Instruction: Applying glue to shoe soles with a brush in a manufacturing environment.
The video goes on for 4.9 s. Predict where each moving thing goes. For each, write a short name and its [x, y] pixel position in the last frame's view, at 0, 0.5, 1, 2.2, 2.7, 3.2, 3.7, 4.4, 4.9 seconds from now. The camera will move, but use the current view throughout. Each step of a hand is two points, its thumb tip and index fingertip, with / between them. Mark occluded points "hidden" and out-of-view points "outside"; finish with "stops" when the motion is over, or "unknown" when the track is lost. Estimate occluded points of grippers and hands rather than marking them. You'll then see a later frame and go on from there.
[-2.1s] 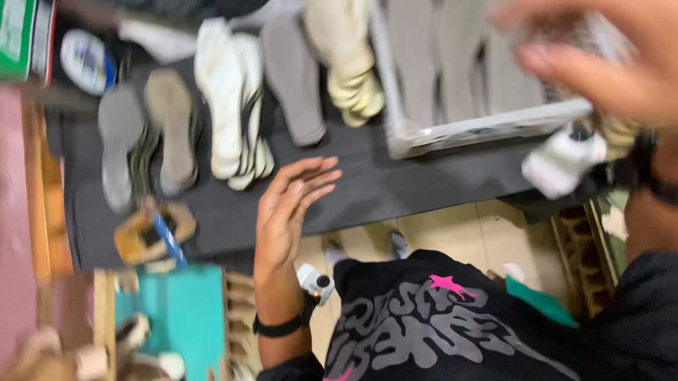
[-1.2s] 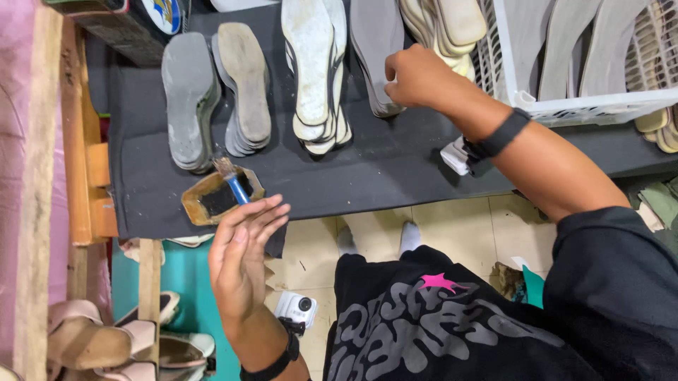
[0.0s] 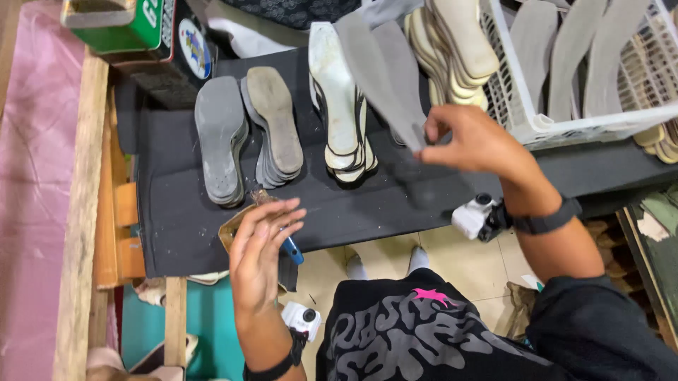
grey shoe sole: [381, 83] [311, 189] [289, 259] [192, 289] [191, 291] [188, 287] [195, 292] [214, 289] [232, 293]
blue-handled glue brush: [284, 235] [284, 235] [284, 235] [257, 246] [255, 245] [270, 239] [266, 249] [305, 222] [312, 231]
left hand: [264, 225]/[280, 203] [326, 203]/[318, 167] [290, 271]/[293, 238] [160, 304]/[213, 264] [158, 304]/[213, 266] [158, 297]/[211, 261] [167, 300]/[217, 263] [184, 291]/[229, 258] [195, 295]/[255, 266]
right hand: [421, 157]/[440, 138] [391, 240]/[400, 217] [412, 236]/[405, 218] [308, 261]/[273, 258] [301, 250]/[274, 248] [296, 234]/[298, 225] [287, 243]/[288, 235] [334, 200]/[328, 195] [333, 215]/[330, 209]

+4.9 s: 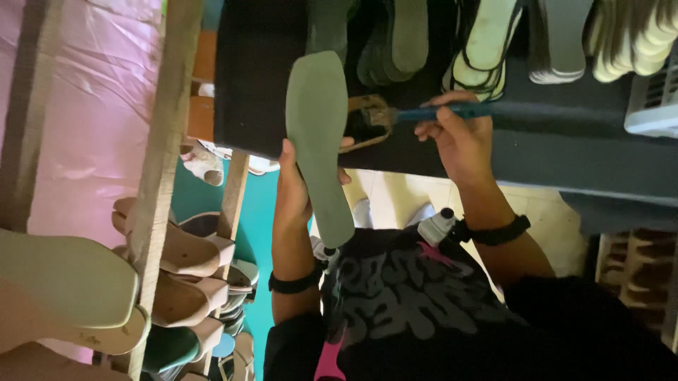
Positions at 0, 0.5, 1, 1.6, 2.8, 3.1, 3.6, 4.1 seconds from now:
grey shoe sole: [318, 148] [316, 148] [319, 155] [337, 161] [359, 143] [365, 126] [379, 114] [390, 112]
blue-handled glue brush: [429, 113] [419, 124] [423, 125] [441, 115] [447, 142] [455, 149] [448, 163] [455, 165]
left hand: [281, 137]/[339, 135] [280, 140]/[333, 133] [282, 141]/[337, 137] [304, 141]/[350, 158] [327, 126]/[365, 135] [331, 108]/[371, 118] [347, 95]/[382, 95] [358, 93]/[391, 96]
right hand: [443, 112]/[441, 104] [423, 133]/[423, 120] [429, 131]/[429, 120] [431, 131]/[440, 117] [431, 162]/[436, 150] [434, 164]/[445, 152] [424, 186]/[429, 177] [435, 183]/[440, 176]

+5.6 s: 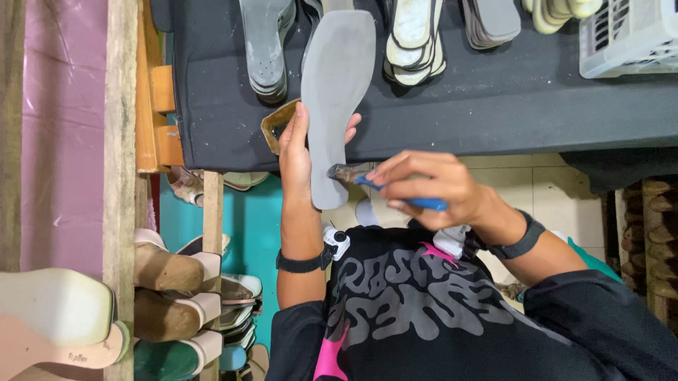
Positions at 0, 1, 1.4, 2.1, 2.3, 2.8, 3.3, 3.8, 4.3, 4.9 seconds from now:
grey shoe sole: [332, 109] [320, 102] [325, 102] [320, 103] [310, 99] [339, 110] [355, 126] [359, 130] [351, 134] [350, 130]
blue-handled glue brush: [386, 187] [386, 174] [409, 163] [399, 169] [380, 190] [390, 150] [413, 72] [416, 82] [409, 119] [400, 143]
left hand: [296, 105]/[327, 98] [279, 98]/[318, 88] [286, 96]/[324, 86] [278, 98]/[316, 85] [268, 97]/[303, 82] [307, 114]/[339, 107] [327, 128]/[341, 101] [334, 126]/[344, 97] [327, 131]/[338, 100] [319, 129]/[343, 106]
right hand: [388, 203]/[386, 197] [387, 191]/[388, 185] [404, 177]/[409, 167] [394, 182]/[396, 172] [378, 209]/[378, 201] [394, 153]/[389, 146] [405, 78]/[414, 70] [410, 93]/[417, 84] [400, 127]/[407, 119] [393, 156]/[398, 148]

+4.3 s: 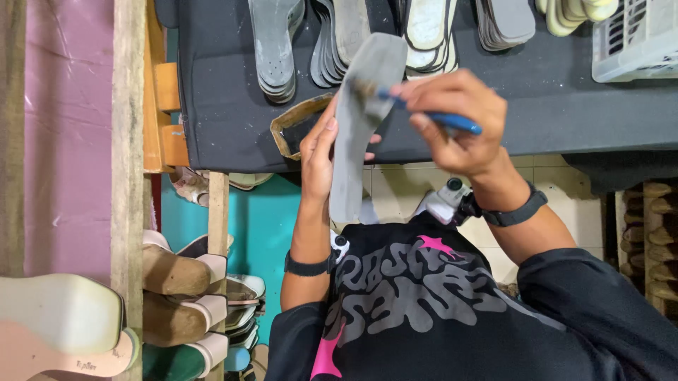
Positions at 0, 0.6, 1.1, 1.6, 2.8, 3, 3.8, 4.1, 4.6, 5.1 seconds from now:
grey shoe sole: [355, 125] [353, 121] [349, 121] [338, 112] [338, 104] [329, 101] [335, 104] [330, 98] [348, 106] [363, 131]
blue-handled glue brush: [416, 107] [406, 132] [397, 153] [377, 172] [379, 179] [378, 216] [399, 179] [380, 215] [410, 191] [500, 97]
left hand: [331, 121]/[342, 90] [322, 118]/[347, 96] [317, 118]/[344, 99] [304, 114]/[340, 107] [303, 102]/[322, 82] [294, 102]/[305, 79] [300, 104]/[312, 81] [293, 105]/[306, 80] [312, 116]/[324, 79] [336, 124]/[360, 101]
right hand: [407, 115]/[414, 106] [399, 145]/[404, 136] [396, 168]/[396, 158] [377, 189]/[376, 184] [379, 193]/[381, 186] [380, 233]/[378, 224] [392, 193]/[395, 182] [382, 235]/[378, 224] [408, 201]/[408, 194] [499, 105]/[503, 90]

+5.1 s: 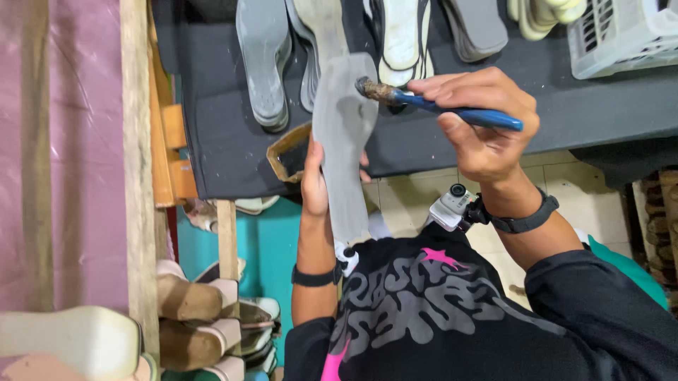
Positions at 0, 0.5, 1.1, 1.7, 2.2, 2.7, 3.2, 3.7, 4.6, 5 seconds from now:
grey shoe sole: [341, 146] [344, 153] [355, 154] [357, 153] [352, 158] [347, 156] [350, 154] [351, 153] [343, 156] [339, 158]
blue-handled glue brush: [439, 105] [406, 150] [425, 101] [409, 97] [418, 95] [430, 92] [409, 102] [418, 94] [403, 148] [402, 151]
left hand: [314, 143]/[336, 118] [320, 147]/[334, 116] [335, 150]/[346, 113] [338, 147]/[352, 117] [335, 150]/[349, 121] [325, 150]/[342, 121] [330, 148]/[349, 128] [331, 149]/[351, 126] [319, 150]/[341, 131] [317, 149]/[338, 127]
right hand: [439, 112]/[441, 98] [418, 172]/[405, 160] [418, 113]/[423, 101] [403, 108]/[411, 95] [412, 96]/[417, 86] [426, 92]/[428, 83] [405, 111]/[410, 102] [415, 101]/[419, 84] [401, 160]/[400, 152] [400, 163]/[401, 155]

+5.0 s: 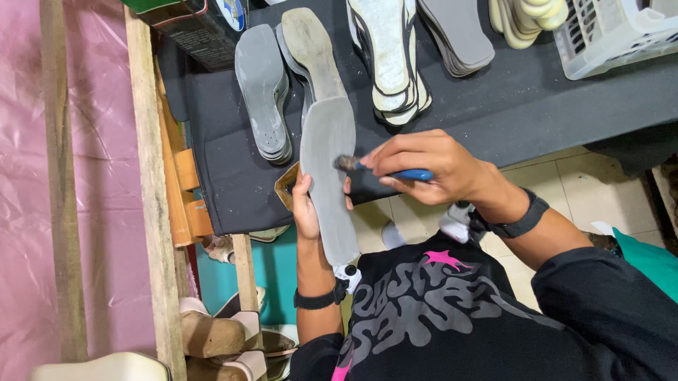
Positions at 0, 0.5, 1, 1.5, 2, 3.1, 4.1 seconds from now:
grey shoe sole: [328, 180] [336, 178] [337, 181] [336, 175] [347, 168] [351, 172] [246, 209]
blue-handled glue brush: [382, 169] [388, 167] [392, 170] [389, 192] [395, 199] [405, 127] [320, 155]
left hand: [306, 175]/[323, 150] [312, 173]/[327, 146] [313, 178]/[326, 148] [304, 168]/[344, 161] [312, 158]/[343, 138] [321, 165]/[346, 143] [210, 223]/[239, 191]
right hand: [382, 181]/[382, 174] [389, 180]/[386, 172] [393, 179]/[390, 170] [391, 207]/[391, 201] [399, 215]/[395, 209] [402, 136]/[402, 129] [324, 165]/[309, 159]

